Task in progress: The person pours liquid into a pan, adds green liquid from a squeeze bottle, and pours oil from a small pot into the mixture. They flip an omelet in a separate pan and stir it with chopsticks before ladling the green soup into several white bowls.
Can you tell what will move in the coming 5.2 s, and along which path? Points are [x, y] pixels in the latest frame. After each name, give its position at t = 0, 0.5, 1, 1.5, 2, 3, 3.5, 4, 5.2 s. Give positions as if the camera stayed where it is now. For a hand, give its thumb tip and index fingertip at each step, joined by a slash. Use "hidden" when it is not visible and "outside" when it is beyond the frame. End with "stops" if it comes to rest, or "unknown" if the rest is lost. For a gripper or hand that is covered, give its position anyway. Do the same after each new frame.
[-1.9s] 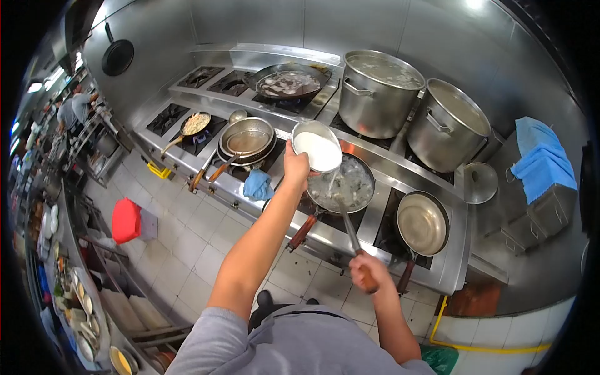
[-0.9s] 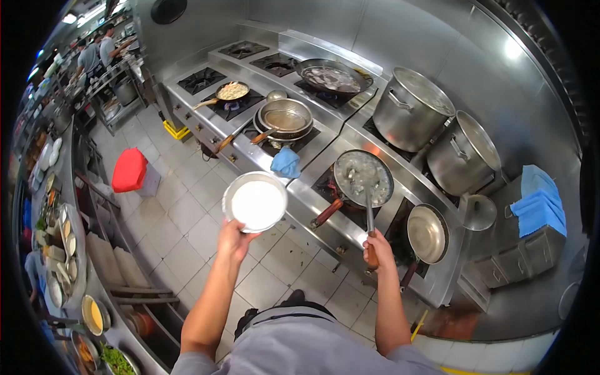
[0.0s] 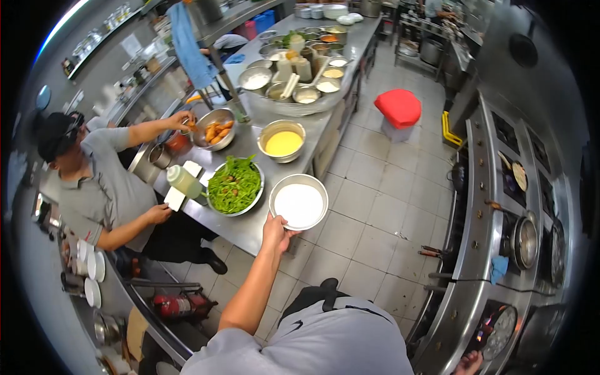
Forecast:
steel bowl of white liquid: [299, 202] [296, 197] [293, 186] [287, 182] [286, 164] [281, 157] [281, 157] [281, 157] hidden
squeeze bottle of green liquid: [187, 183] [187, 183] [187, 183] [187, 183] [187, 183] [184, 180] [183, 159] [363, 160] [511, 294]
steel bowl of yellow liquid: [282, 141] [282, 141] [282, 141] [282, 141] [286, 123] [295, 118] [295, 118] hidden hidden
left hand: [285, 219]/[282, 204] [284, 212]/[280, 200] [288, 202]/[279, 191] [280, 197]/[270, 187] [280, 177]/[272, 171] [189, 170]/[162, 171] [189, 151]/[155, 126] [371, 128]/[353, 91] [513, 300]/[530, 286]
right hand: [480, 351]/[477, 357] [483, 353]/[478, 352] [484, 264]/[486, 254] [310, 139]/[315, 146] [303, 127]/[305, 130] [409, 235]/[409, 236] [409, 259]/[409, 259] [407, 346]/[406, 347] [476, 358]/[477, 355]

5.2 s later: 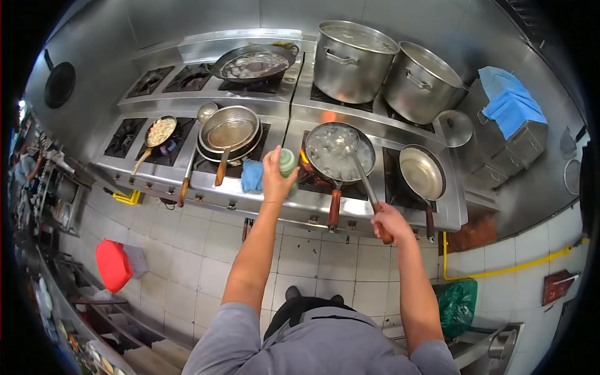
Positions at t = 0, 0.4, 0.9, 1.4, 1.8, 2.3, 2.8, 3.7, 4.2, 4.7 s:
metal ladle with wooden handle: [367, 185] [368, 200] [371, 193] [379, 191] [377, 191] [375, 197] [376, 198] [383, 191] [372, 190] [373, 202]
squeeze bottle of green liquid: [288, 167] [285, 165] [297, 170] [280, 168] [281, 168] [274, 170] [272, 172] [288, 159] [282, 127] [295, 160]
left hand: [297, 168]/[280, 144] [297, 175]/[270, 154] [299, 183]/[293, 155] [290, 167]/[294, 149] [292, 166]/[295, 150] [284, 168]/[287, 154] [282, 170]/[282, 157] [306, 161]/[290, 133] [302, 124]/[279, 107] [314, 160]/[295, 135]
right hand: [374, 213]/[369, 206] [387, 223]/[376, 217] [394, 216]/[378, 209] [389, 225]/[382, 214] [383, 223]/[380, 205] [381, 229]/[377, 211] [387, 225]/[382, 219] [399, 208]/[389, 202] [380, 222]/[378, 206] [378, 231]/[377, 212]

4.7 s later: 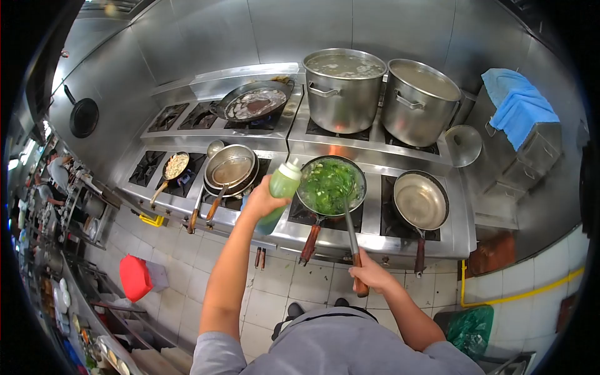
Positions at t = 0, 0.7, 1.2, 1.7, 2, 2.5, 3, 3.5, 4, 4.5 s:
metal ladle with wooden handle: [352, 236] [353, 223] [351, 232] [351, 230] [353, 234] [376, 207] [372, 231] [341, 224] [373, 202] [348, 224]
squeeze bottle of green liquid: [277, 197] [271, 200] [270, 203] [271, 205] [271, 206] [284, 214] [265, 248] [261, 258] [261, 266] [262, 275]
left hand: [288, 198]/[273, 175] [280, 200]/[281, 187] [279, 203]/[280, 190] [280, 208]/[280, 192] [279, 209]/[279, 192] [293, 219]/[275, 193] [276, 251]/[252, 231] [273, 262]/[247, 241] [274, 269]/[243, 250] [276, 280]/[246, 262]
right hand: [354, 265]/[358, 245] [357, 258]/[360, 237] [351, 263]/[351, 247] [360, 258]/[359, 252] [353, 264]/[353, 255] [400, 229]/[389, 206] [390, 257]/[388, 242] [364, 236]/[357, 234] [392, 242]/[391, 216] [365, 253]/[360, 245]

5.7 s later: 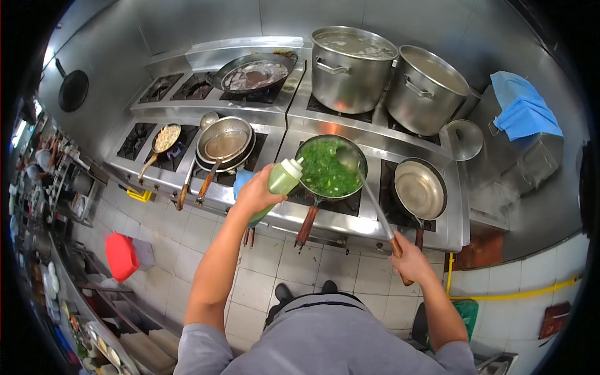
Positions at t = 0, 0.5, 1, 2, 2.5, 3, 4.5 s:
metal ladle with wooden handle: [380, 214] [356, 212] [353, 212] [355, 212] [353, 209] [353, 214] [356, 210]
squeeze bottle of green liquid: [274, 189] [265, 183] [262, 186] [246, 113] [254, 141] [260, 189] [267, 187]
left hand: [285, 195]/[273, 161] [277, 189]/[278, 166] [275, 192]/[271, 171] [258, 114]/[236, 89] [267, 144]/[246, 118] [272, 193]/[251, 165] [284, 197]/[277, 180]
right hand: [393, 255]/[394, 230] [359, 248]/[360, 234] [354, 254]/[354, 237] [374, 233]/[366, 227] [364, 234]/[359, 220] [351, 251]/[357, 225] [370, 235]/[363, 225]

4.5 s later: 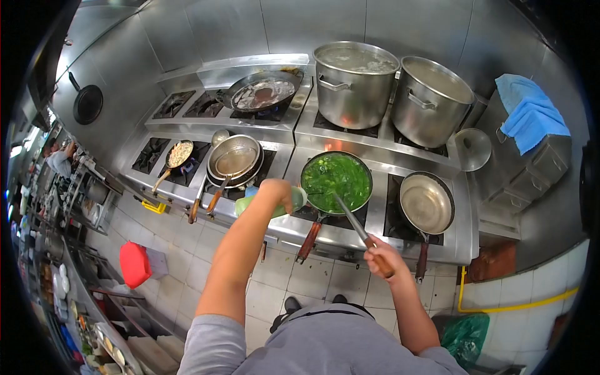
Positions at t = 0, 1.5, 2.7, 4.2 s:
metal ladle with wooden handle: [357, 226] [362, 234] [335, 238] [358, 227]
squeeze bottle of green liquid: [272, 203] [239, 173] [154, 302] [227, 336]
left hand: [288, 213]/[282, 197] [247, 172]/[223, 151] [157, 302]/[138, 290] [232, 335]/[207, 330]
right hand: [370, 251]/[364, 240] [366, 264]/[362, 248] [335, 260]/[337, 257] [373, 264]/[368, 249]

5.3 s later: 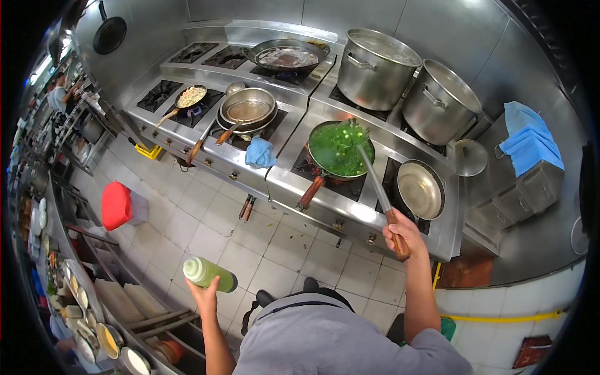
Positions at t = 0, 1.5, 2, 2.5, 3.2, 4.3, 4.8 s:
metal ladle with wooden handle: [379, 189] [374, 195] [370, 184] [383, 172] [364, 194] [358, 190] [350, 199]
squeeze bottle of green liquid: [210, 276] [218, 279] [219, 275] [225, 271] [234, 265] [124, 286] outside
left hand: [217, 275]/[191, 264] [225, 279]/[200, 269] [228, 277]/[202, 265] [233, 272]/[206, 261] [242, 265]/[212, 255] [129, 280]/[101, 278] outside
right hand: [391, 225]/[384, 206] [389, 213]/[388, 210] [391, 212]/[381, 204] [392, 223]/[396, 195] [364, 230]/[370, 206] [365, 201]/[361, 198] [348, 209]/[353, 216]

